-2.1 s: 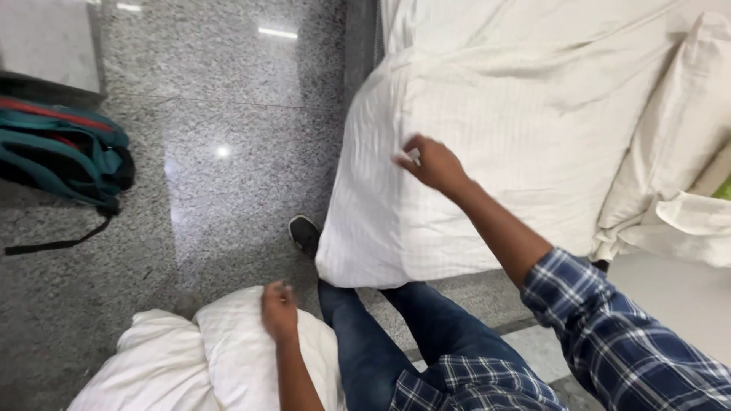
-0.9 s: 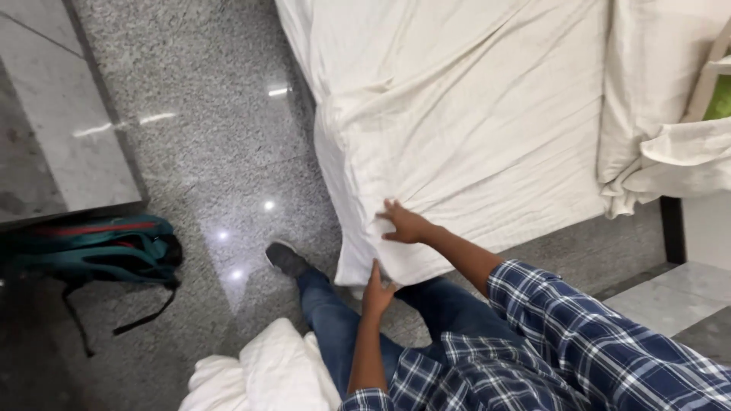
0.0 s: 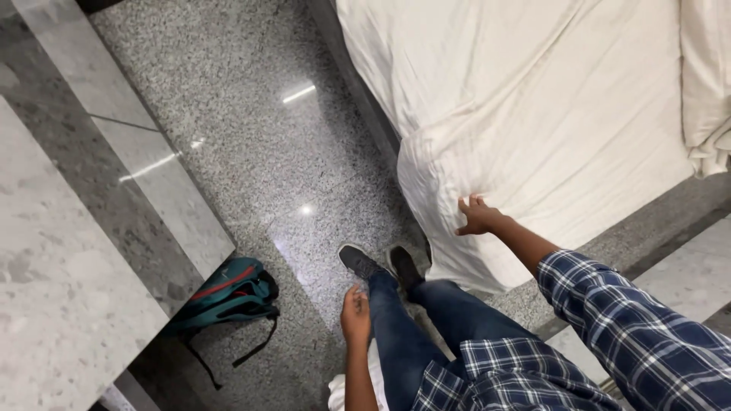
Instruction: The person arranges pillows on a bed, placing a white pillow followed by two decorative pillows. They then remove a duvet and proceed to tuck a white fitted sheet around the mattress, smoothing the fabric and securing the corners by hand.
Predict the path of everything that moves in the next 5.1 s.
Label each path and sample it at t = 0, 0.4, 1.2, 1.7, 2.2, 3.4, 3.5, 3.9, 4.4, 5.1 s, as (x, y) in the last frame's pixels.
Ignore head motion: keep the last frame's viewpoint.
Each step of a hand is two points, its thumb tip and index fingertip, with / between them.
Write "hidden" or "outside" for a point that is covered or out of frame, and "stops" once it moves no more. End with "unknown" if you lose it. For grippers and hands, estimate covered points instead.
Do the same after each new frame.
white bed sheet: (537, 120) (522, 72) outside outside outside outside outside outside outside outside
left hand: (363, 295)/(357, 285) (370, 254)/(365, 241) (361, 72)/(354, 68) (369, 93)/(377, 82) outside outside outside outside outside outside
right hand: (455, 235)/(459, 198) (400, 142)/(418, 125) (397, 123)/(404, 124) (373, 40)/(387, 31) (345, 46)/(352, 51) outside outside outside outside outside

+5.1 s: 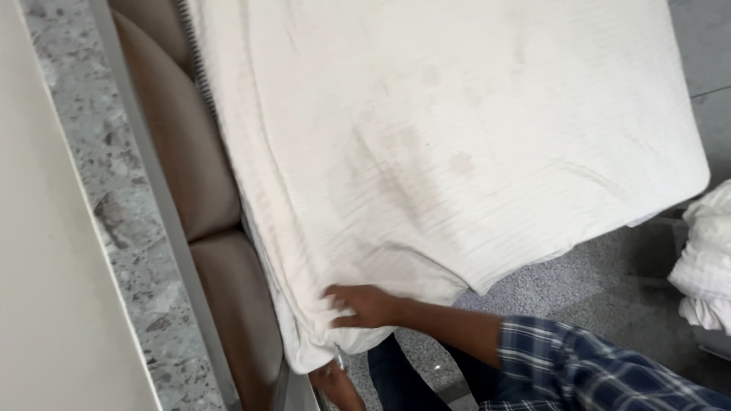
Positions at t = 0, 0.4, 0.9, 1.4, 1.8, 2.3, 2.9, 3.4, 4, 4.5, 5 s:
white bed sheet: (445, 143) (433, 165) (419, 193) (413, 179) (469, 56) (469, 56) (469, 56) (469, 56) (469, 56) (599, 76) (575, 113)
left hand: (317, 369)/(306, 374) (310, 379)/(306, 377) (317, 357)/(317, 352) (313, 356)/(312, 354) (425, 361)/(415, 363) (488, 296)/(492, 268) (579, 270)/(575, 253) outside outside/(728, 176) (683, 187)/(667, 179) (674, 189)/(663, 178)
right hand: (331, 327)/(324, 301) (448, 301)/(447, 284) (447, 293)/(449, 295) (492, 311)/(485, 311) (530, 303)/(523, 293) (511, 323)/(507, 315) (687, 304)/(679, 300) (720, 242)/(707, 237) outside/(730, 223) (679, 189)/(664, 194) (684, 197)/(656, 189)

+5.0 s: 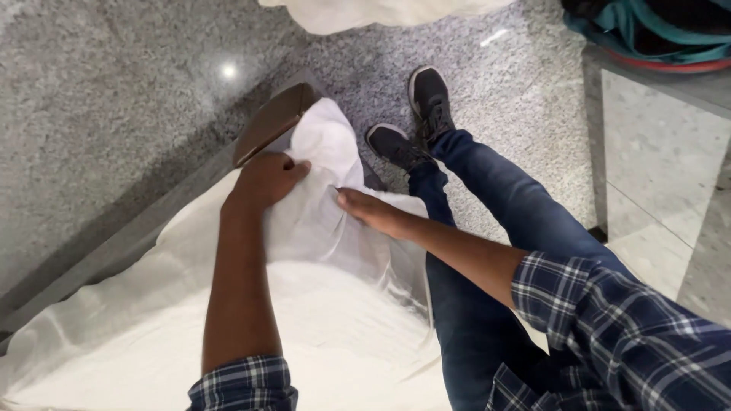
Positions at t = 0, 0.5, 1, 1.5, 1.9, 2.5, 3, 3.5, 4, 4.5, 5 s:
white bed sheet: (286, 320) (278, 326) (268, 331) (200, 320) (223, 297) (299, 394) (299, 394) (299, 394) (322, 357) (316, 330) (318, 340)
left hand: (307, 167)/(291, 178) (301, 179)/(295, 183) (299, 171)/(294, 177) (307, 172)/(290, 164) (400, 298)/(381, 273) (453, 318)/(426, 306) (478, 281)/(472, 285) (509, 269)/(502, 258) (414, 262)/(412, 239) (386, 243)/(386, 223) (393, 243)/(374, 232)
right hand: (336, 200)/(324, 200) (347, 184)/(342, 176) (330, 192)/(323, 202) (392, 220)/(391, 216) (411, 229)/(414, 226) (446, 322)/(439, 304) (449, 328)/(429, 306) (426, 305)/(415, 293) (397, 311)/(390, 300) (412, 292)/(397, 293) (417, 319)/(403, 338)

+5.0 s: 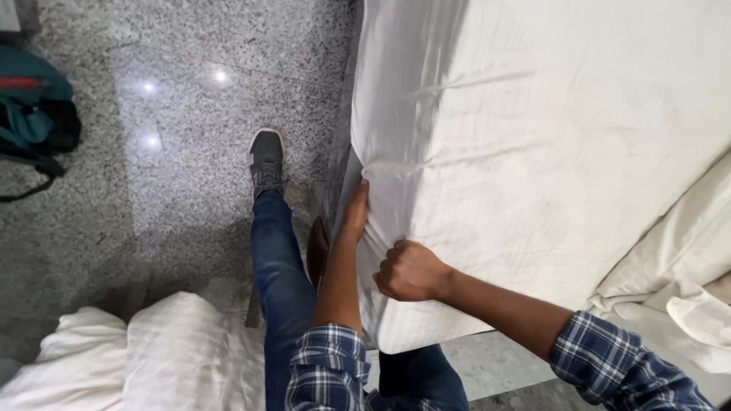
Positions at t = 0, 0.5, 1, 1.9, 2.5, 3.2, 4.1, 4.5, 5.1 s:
white bed sheet: (531, 143) (543, 130) (546, 129) (581, 105) (562, 93) (561, 105) (558, 111) (557, 121) (541, 95)
left hand: (365, 184)/(371, 181) (372, 138)/(374, 133) (387, 158)/(383, 163) (372, 288)/(370, 281) (322, 283)/(324, 272) (406, 135)/(407, 125) (422, 145)/(403, 129) (417, 147)/(396, 135) (382, 136)/(377, 122)
right hand: (380, 278)/(404, 282) (380, 282)/(398, 281) (373, 276)/(388, 273) (403, 193)/(462, 108) (405, 183)/(461, 103) (409, 184)/(465, 106) (406, 207)/(465, 134) (405, 204)/(463, 130) (403, 203)/(452, 132)

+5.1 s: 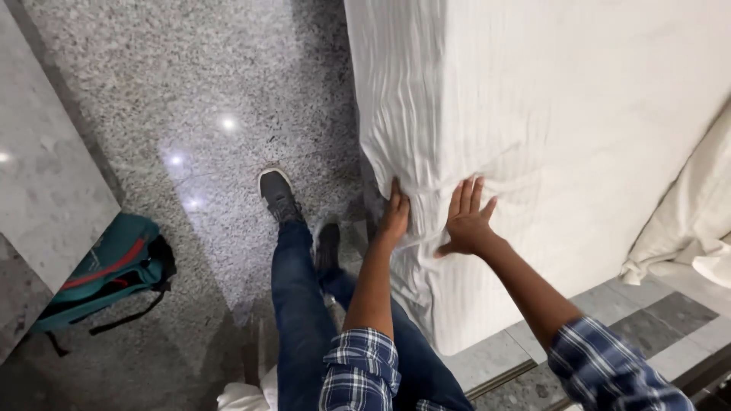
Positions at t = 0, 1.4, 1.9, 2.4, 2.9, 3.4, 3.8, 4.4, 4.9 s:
white bed sheet: (537, 131) (521, 124) (523, 122) (529, 108) (530, 101) (572, 112) (626, 83) (601, 1) outside
left hand: (405, 195)/(396, 178) (400, 162)/(397, 155) (411, 107)/(396, 96) (416, 122)/(401, 100) (474, 209)/(441, 184) (406, 250)/(403, 233) (383, 200)/(373, 184) (387, 124)/(382, 134) (397, 113)/(387, 107)
right hand: (438, 256)/(465, 187) (419, 209)/(449, 212) (423, 205)/(443, 208) (413, 119)/(408, 114) (394, 159)/(396, 142) (395, 185)/(394, 167) (425, 149)/(441, 117) (398, 155)/(407, 141) (423, 108)/(433, 103)

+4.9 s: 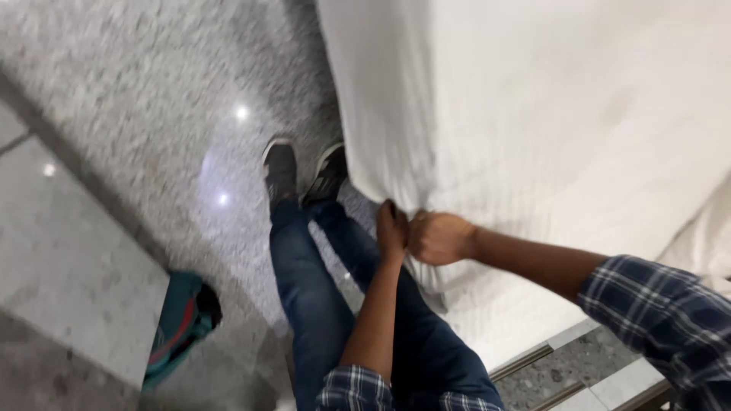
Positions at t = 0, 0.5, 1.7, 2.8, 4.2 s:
white bed sheet: (531, 137) (522, 119) (485, 90) (591, 124) (649, 56)
left hand: (399, 211)/(390, 201) (397, 213)/(394, 197) (407, 201)/(400, 176) (386, 260)/(375, 270) outside
right hand: (419, 252)/(428, 244) (412, 230)/(426, 218) (405, 209)/(436, 205) (414, 265)/(405, 223) (452, 169)/(411, 179)

